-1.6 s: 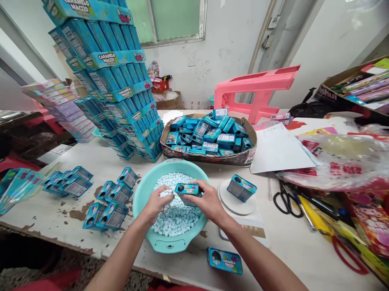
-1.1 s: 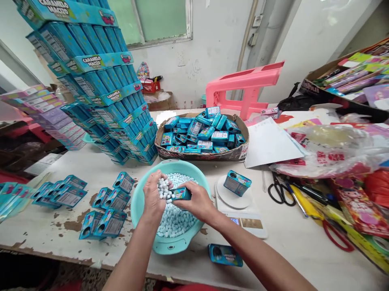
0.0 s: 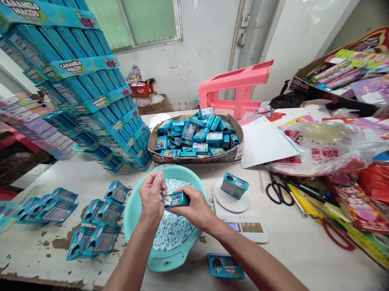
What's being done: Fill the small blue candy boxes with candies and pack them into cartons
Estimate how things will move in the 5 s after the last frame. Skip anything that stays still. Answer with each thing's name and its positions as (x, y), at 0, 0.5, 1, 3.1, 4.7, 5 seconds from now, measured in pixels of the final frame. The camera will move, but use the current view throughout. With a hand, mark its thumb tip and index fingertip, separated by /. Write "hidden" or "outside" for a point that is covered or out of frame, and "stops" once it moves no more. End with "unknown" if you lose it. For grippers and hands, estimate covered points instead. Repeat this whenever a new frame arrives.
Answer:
small blue candy box: (175, 200) (177, 198) (179, 197) (68, 223) stops
small blue candy box: (226, 267) (226, 267) (226, 267) (226, 267) (239, 224) (236, 191)
handful of pale blue candies: (163, 192) (165, 193) (152, 193) hidden hidden hidden
left hand: (165, 172)/(163, 181) (168, 171)/(164, 178) (161, 175)/(159, 179) (145, 193)/(144, 187) unknown
right hand: (171, 211)/(173, 195) (172, 207)/(175, 193) (177, 210)/(179, 194) (254, 201)/(262, 188) (235, 232)/(239, 220) (234, 194)/(241, 182)

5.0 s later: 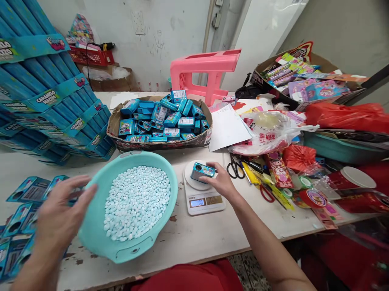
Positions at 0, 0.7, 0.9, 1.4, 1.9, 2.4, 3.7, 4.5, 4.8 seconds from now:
small blue candy box: (203, 172) (204, 173) (205, 173) (203, 172) (184, 183) (146, 196) (203, 170) stops
small blue candy box: hidden hidden hidden hidden hidden hidden hidden (234, 199) (233, 235)
right hand: (201, 175)/(207, 164) (229, 191)/(229, 188) (225, 190)/(226, 187) (207, 177)/(212, 166) (183, 187)/(186, 174) (142, 206)/(145, 190) (216, 171)/(224, 160) (233, 203)/(235, 188) (237, 234)/(234, 220)

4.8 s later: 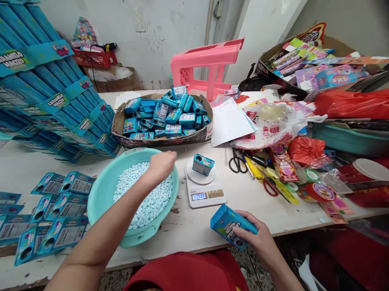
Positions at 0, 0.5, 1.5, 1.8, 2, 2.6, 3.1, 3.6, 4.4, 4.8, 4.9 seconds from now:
small blue candy box: (203, 165) (203, 165) (203, 165) (206, 166) (206, 165) (207, 165) (77, 154) (80, 163) (85, 176) stops
small blue candy box: (233, 226) (215, 226) (218, 222) (223, 213) (220, 216) (222, 213) (222, 199) (222, 198) (214, 199) (153, 183) (145, 188)
left hand: (172, 162)/(173, 164) (150, 191)/(148, 192) (198, 153)/(204, 154) (207, 169)/(212, 160) (210, 166)/(211, 158) (207, 168)/(208, 161) (88, 150)/(61, 140) unknown
right hand: (236, 226)/(234, 213) (217, 224)/(214, 213) (221, 222)/(217, 211) (231, 209)/(226, 206) (227, 211)/(222, 208) (231, 211)/(223, 207) (223, 203)/(230, 187) (221, 215)/(224, 191) (216, 193)/(215, 187) (150, 189)/(155, 177) (143, 194)/(145, 183)

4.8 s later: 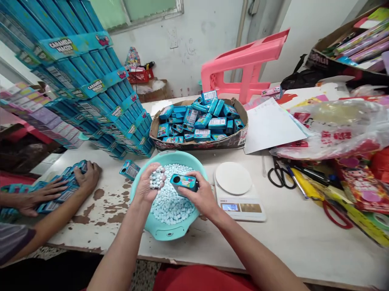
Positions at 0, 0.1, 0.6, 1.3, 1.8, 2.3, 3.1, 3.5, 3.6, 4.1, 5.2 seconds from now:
small blue candy box: (184, 183) (177, 187) (179, 185) (183, 182) (186, 181) (185, 179) (177, 189) (180, 187) (179, 184) (179, 184) (218, 176)
handful of pale blue candies: (157, 178) (161, 173) (167, 178) (172, 180) hidden hidden hidden hidden hidden hidden hidden
left hand: (161, 167)/(160, 166) (159, 162)/(159, 163) (164, 159)/(164, 164) (170, 160)/(172, 165) (172, 161)/(171, 162) (183, 210)/(186, 205) (160, 165)/(160, 167) (165, 164)/(165, 167) (166, 163)/(165, 166) (171, 164)/(169, 167) (163, 160)/(162, 161)
right hand: (181, 188)/(186, 177) (174, 192)/(177, 182) (175, 190)/(175, 179) (178, 190)/(179, 178) (183, 187)/(185, 175) (182, 183)/(186, 172) (174, 194)/(174, 183) (175, 193)/(175, 181) (174, 192)/(176, 180) (172, 192)/(175, 181) (218, 180)/(223, 169)

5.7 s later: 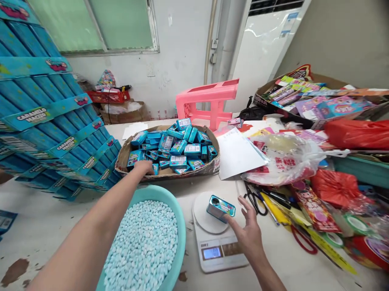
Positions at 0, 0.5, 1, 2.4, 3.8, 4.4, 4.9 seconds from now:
small blue candy box: hidden hidden (144, 158) outside outside outside (164, 262)
left hand: (156, 174)/(154, 166) (152, 166)/(146, 164) (146, 165)/(139, 158) (169, 244)/(164, 245) outside/(193, 276) (166, 274)/(163, 253) (133, 238)/(133, 235)
right hand: (229, 215)/(238, 199) (250, 233)/(251, 224) (237, 245)/(235, 234) outside/(244, 282) outside outside (162, 264)/(170, 238)

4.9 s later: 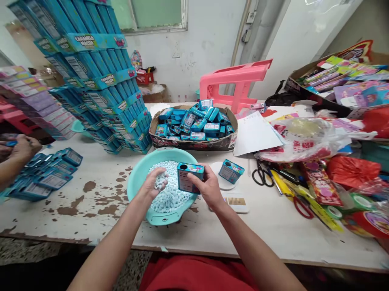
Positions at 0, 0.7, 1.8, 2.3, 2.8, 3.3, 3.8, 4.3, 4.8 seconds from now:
small blue candy box: (191, 178) (174, 179) (175, 176) (183, 169) (181, 172) (173, 181) (179, 175) stops
handful of pale blue candies: (160, 181) (164, 170) (167, 171) hidden hidden hidden hidden hidden hidden
handful of pale blue candies: hidden hidden hidden hidden hidden (161, 172) (165, 170) (167, 171) (168, 168)
left hand: (167, 170)/(165, 171) (165, 155)/(162, 158) (168, 155)/(167, 159) (166, 154)/(164, 154) unknown
right hand: (190, 176)/(194, 168) (169, 185)/(173, 176) (171, 182)/(175, 174) (180, 175)/(184, 166) (180, 174)/(183, 166) (173, 186)/(175, 177) (173, 182)/(176, 173) stops

